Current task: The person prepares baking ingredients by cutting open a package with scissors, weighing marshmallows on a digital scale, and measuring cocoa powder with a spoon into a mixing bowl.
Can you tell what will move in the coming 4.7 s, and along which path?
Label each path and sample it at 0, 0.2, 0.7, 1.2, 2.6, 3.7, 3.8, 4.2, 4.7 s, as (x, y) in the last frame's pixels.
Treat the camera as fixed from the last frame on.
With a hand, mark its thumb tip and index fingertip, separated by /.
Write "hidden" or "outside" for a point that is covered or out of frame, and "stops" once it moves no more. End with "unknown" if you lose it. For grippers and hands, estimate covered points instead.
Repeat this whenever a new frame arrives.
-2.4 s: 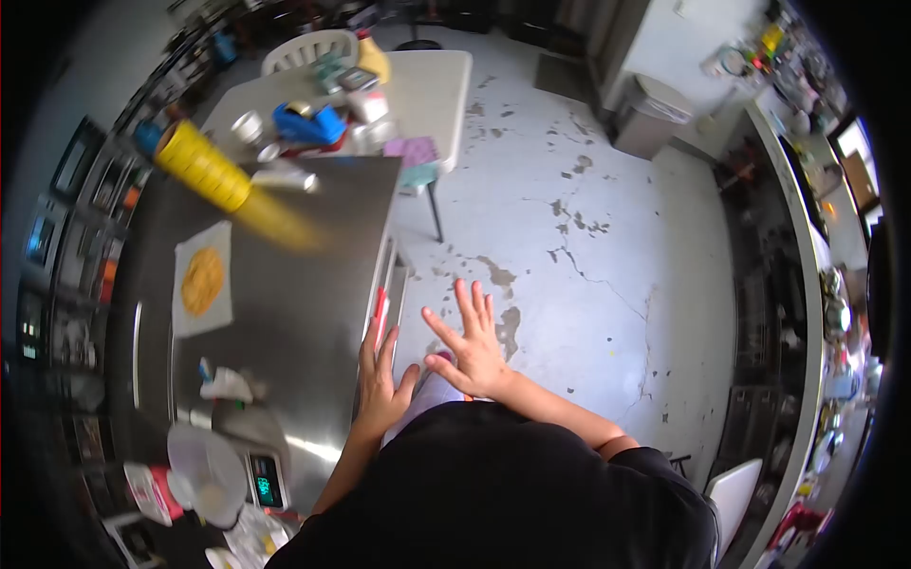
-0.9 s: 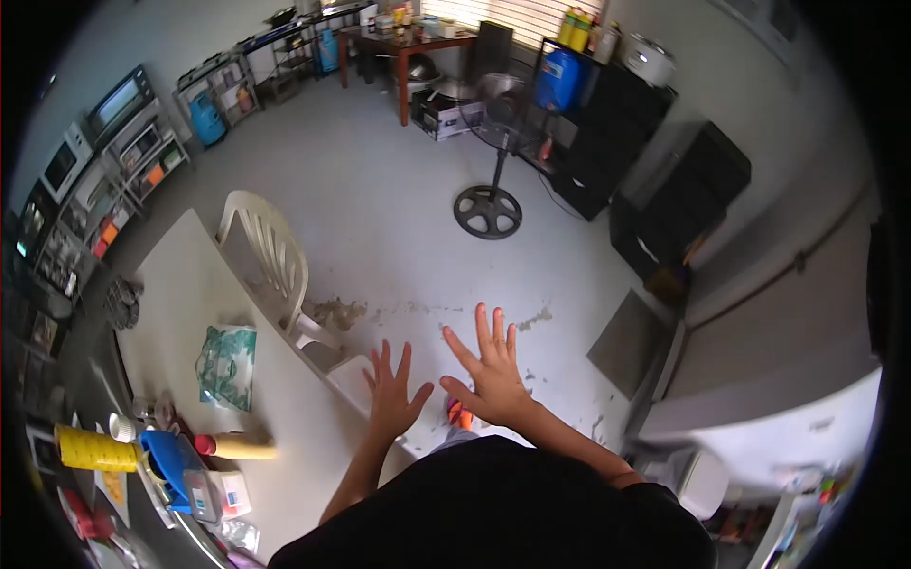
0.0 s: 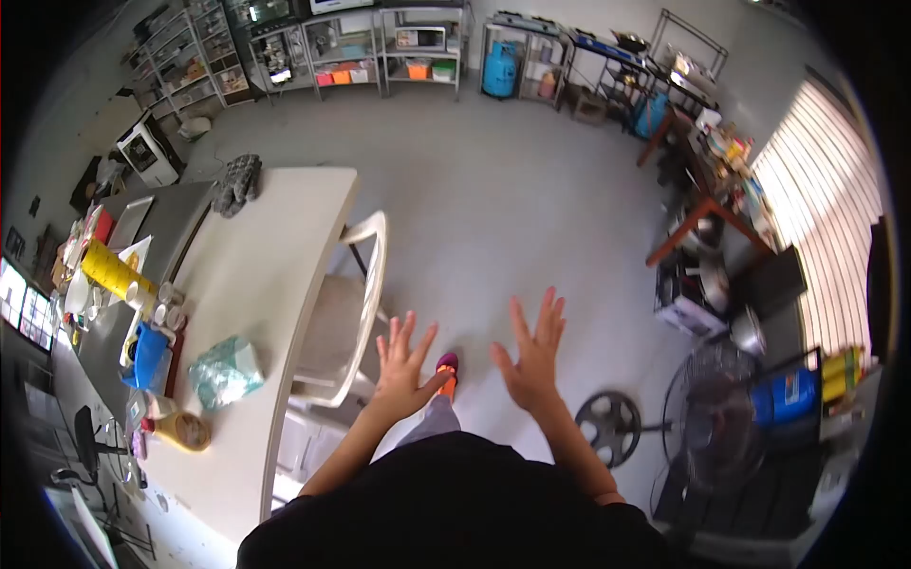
left hand: (450, 375)/(434, 326) (438, 252)/(426, 214) (507, 116)/(503, 101) (421, 71)/(409, 64) (392, 11)/(387, 8) unknown
right hand: (493, 347)/(514, 302) (481, 238)/(494, 205) (550, 133)/(563, 122) (438, 51)/(439, 43) outside unknown

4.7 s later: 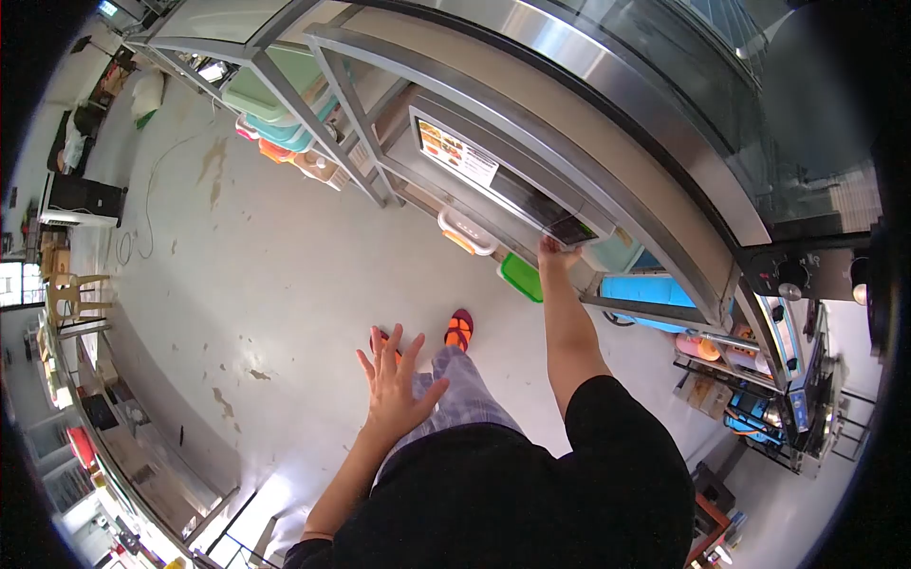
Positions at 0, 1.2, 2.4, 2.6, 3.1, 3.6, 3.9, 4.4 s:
clear bowl of marshmallows: hidden (503, 160) (569, 383) (585, 382) (554, 388) (354, 547) outside outside
silver microwave door with food sticker: (488, 176) (405, 187) (464, 187) (483, 174) (492, 187) (492, 187) (492, 187) hidden
left hand: (444, 382)/(420, 338) (381, 293)/(371, 266) (493, 267)/(526, 238) (531, 248)/(560, 211) (504, 295)/(508, 269) (338, 566)/(328, 554) outside outside
right hand: (582, 243)/(564, 234) (504, 172)/(503, 173) (551, 442)/(546, 444) (579, 443)/(574, 437) (579, 440)/(574, 435) (419, 553)/(421, 547) outside outside

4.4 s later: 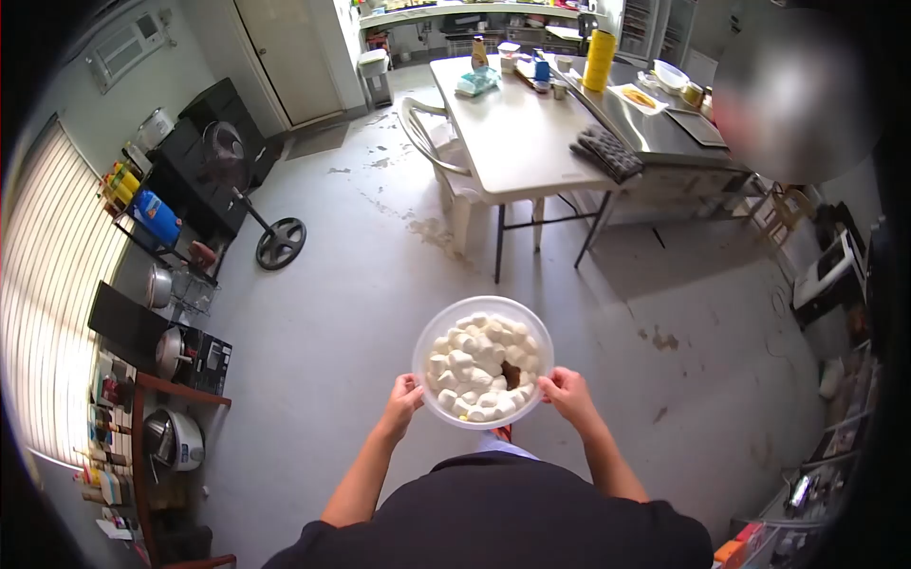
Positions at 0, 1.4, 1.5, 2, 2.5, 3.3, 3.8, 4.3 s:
clear bowl of marshmallows: (483, 361) (349, 81) (353, 81) (388, 53) (416, 34) (501, 38) (555, 40) (599, 54)
left hand: (424, 386)/(422, 376) (321, 86)/(321, 85) (324, 81)/(326, 79) (367, 50)/(369, 50) (398, 35)/(400, 35) (492, 29)/(495, 30) (545, 31)/(548, 32) (597, 43)/(600, 46)
right hand: (538, 378)/(542, 386) (369, 73)/(372, 78) (371, 72)/(373, 76) (397, 50)/(397, 53) (421, 29)/(423, 33) (495, 34)/(493, 36) (550, 36)/(549, 38) (587, 45)/(585, 47)

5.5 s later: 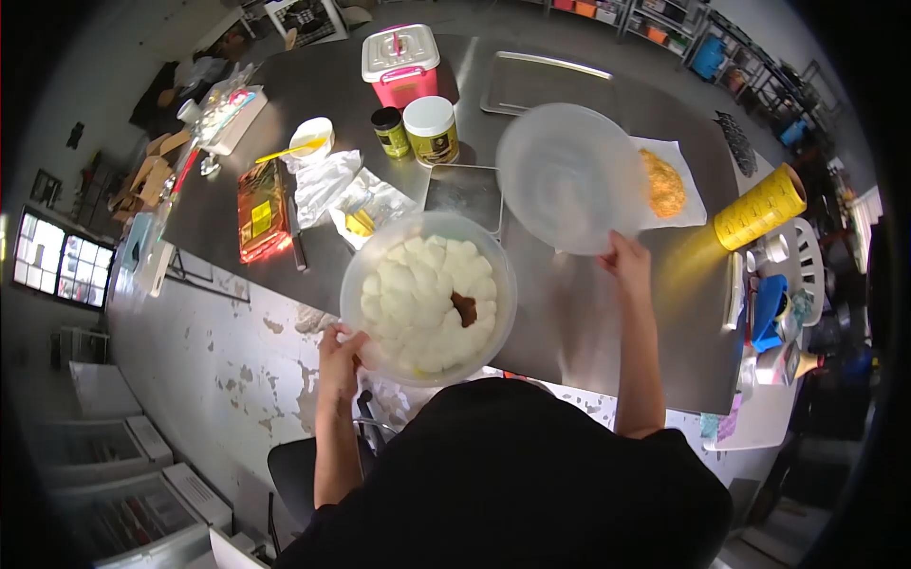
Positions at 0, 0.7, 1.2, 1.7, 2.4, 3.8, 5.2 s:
clear bowl of marshmallows: (428, 299) (454, 164) (497, 180) stops
empty translucent plastic bowl: (572, 178) (630, 293) (723, 303) stops
pink tub of cocoa powder: (406, 85) (406, 85) (406, 85) (406, 85) (408, 83) (625, 189) (604, 329)
white tub lid with pink handle: (399, 50) (399, 50) (399, 50) (399, 50) (395, 49) (617, 105) (624, 323)
yellow-green jar with white lid: (431, 131) (431, 131) (432, 115) (404, 123) (383, 121) stops
left hand: (362, 331)/(356, 327) (403, 186)/(399, 186) (408, 130)/(445, 100) (382, 135)/(418, 101) (394, 70)/(398, 67) (532, 123)/(540, 128) (537, 309)/(557, 304)
right hand: (612, 233)/(607, 244) (628, 346)/(612, 354) (493, 298)/(500, 279) (472, 287)/(476, 259) (472, 273)/(474, 251) (630, 312)/(610, 299) (691, 340)/(680, 334)

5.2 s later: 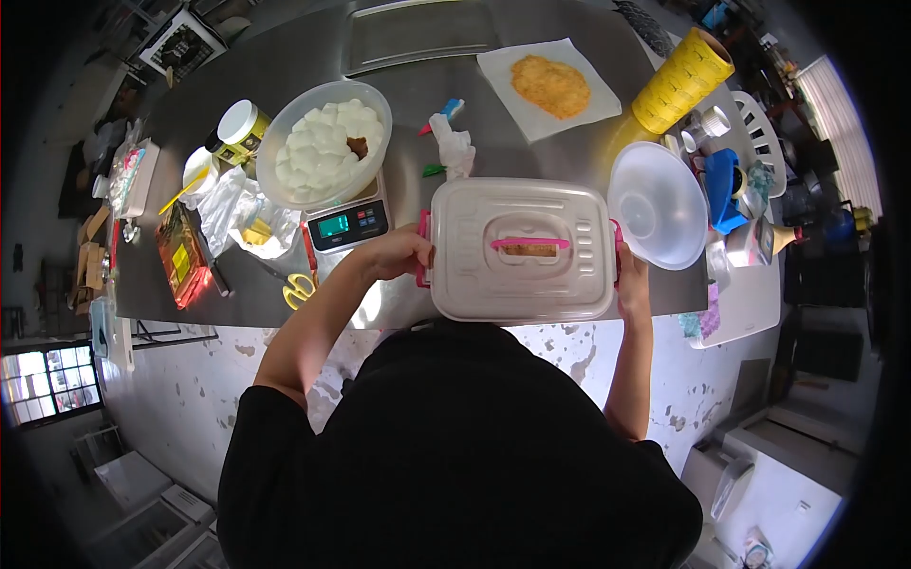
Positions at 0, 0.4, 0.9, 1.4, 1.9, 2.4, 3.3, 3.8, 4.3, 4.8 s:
pink tub of cocoa powder: (521, 256) (521, 257) (522, 260) (513, 254) (515, 252) (513, 253) (505, 253) (483, 238) (276, 118) (149, 150)
white tub lid with pink handle: (522, 249) (525, 250) (522, 254) (722, 270) (671, 309) (661, 274) (652, 275) stops
metal spoon: hidden hidden hidden (570, 294) (570, 294) (570, 294) (551, 260) (555, 246) (300, 120) (175, 130)
left hand: (421, 262)/(445, 249) (425, 258)/(444, 247) (422, 240)/(437, 248) (404, 238)/(417, 241) (407, 239)/(423, 243) (402, 239)/(419, 240) (406, 243)/(430, 248) (383, 241)/(406, 236) (221, 186)/(239, 159) (144, 208)/(146, 192)
right hand: (625, 243)/(613, 239) (563, 242)/(570, 227) (511, 258)/(513, 249) (739, 271)/(741, 266) (687, 290)/(689, 292) (675, 253)/(675, 257) (558, 271)/(564, 272) (558, 257)/(562, 252) (320, 126)/(330, 114) (200, 107)/(212, 99)

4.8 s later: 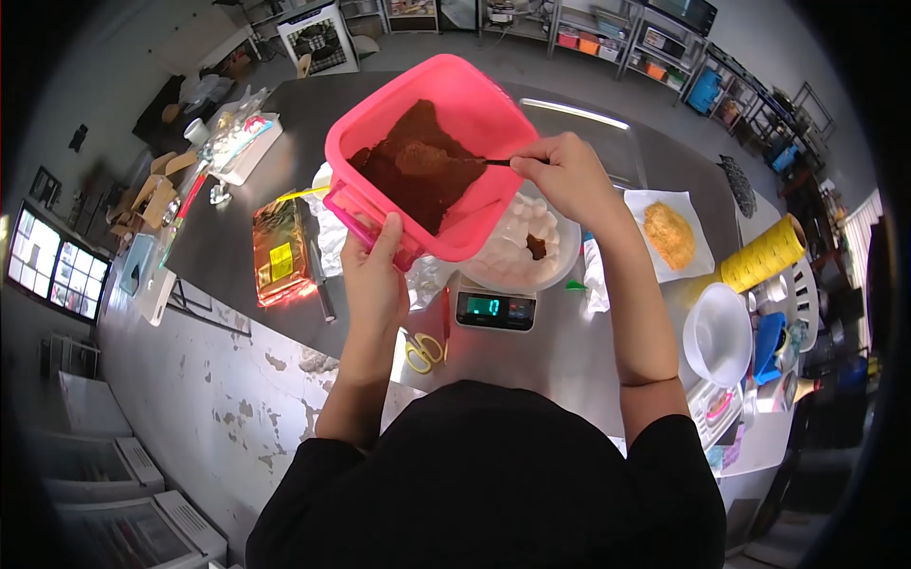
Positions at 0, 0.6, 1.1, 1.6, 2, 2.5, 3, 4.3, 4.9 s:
pink tub of cocoa powder: (431, 158) (413, 172) (397, 179) (394, 181) (390, 185) (386, 188) (387, 186) (403, 189) (402, 190)
metal spoon: (463, 159) (521, 163) (535, 224) (544, 208) (547, 193) (545, 244) (553, 206) (444, 202) (454, 193)
left hand: (391, 216)/(391, 197) (390, 228)/(380, 214) (369, 231)/(358, 222) (362, 237)/(350, 222) (358, 240)/(349, 231) (354, 246)/(342, 230) (356, 249)/(349, 240) (371, 256)/(365, 245) (368, 255)/(364, 246)
right hand: (519, 164)/(518, 159) (577, 173)/(573, 169) (570, 244)/(565, 237) (580, 238)/(577, 228) (589, 223)/(587, 215) (572, 258)/(570, 255) (588, 233)/(585, 223) (484, 210)/(479, 204) (511, 203)/(505, 199)

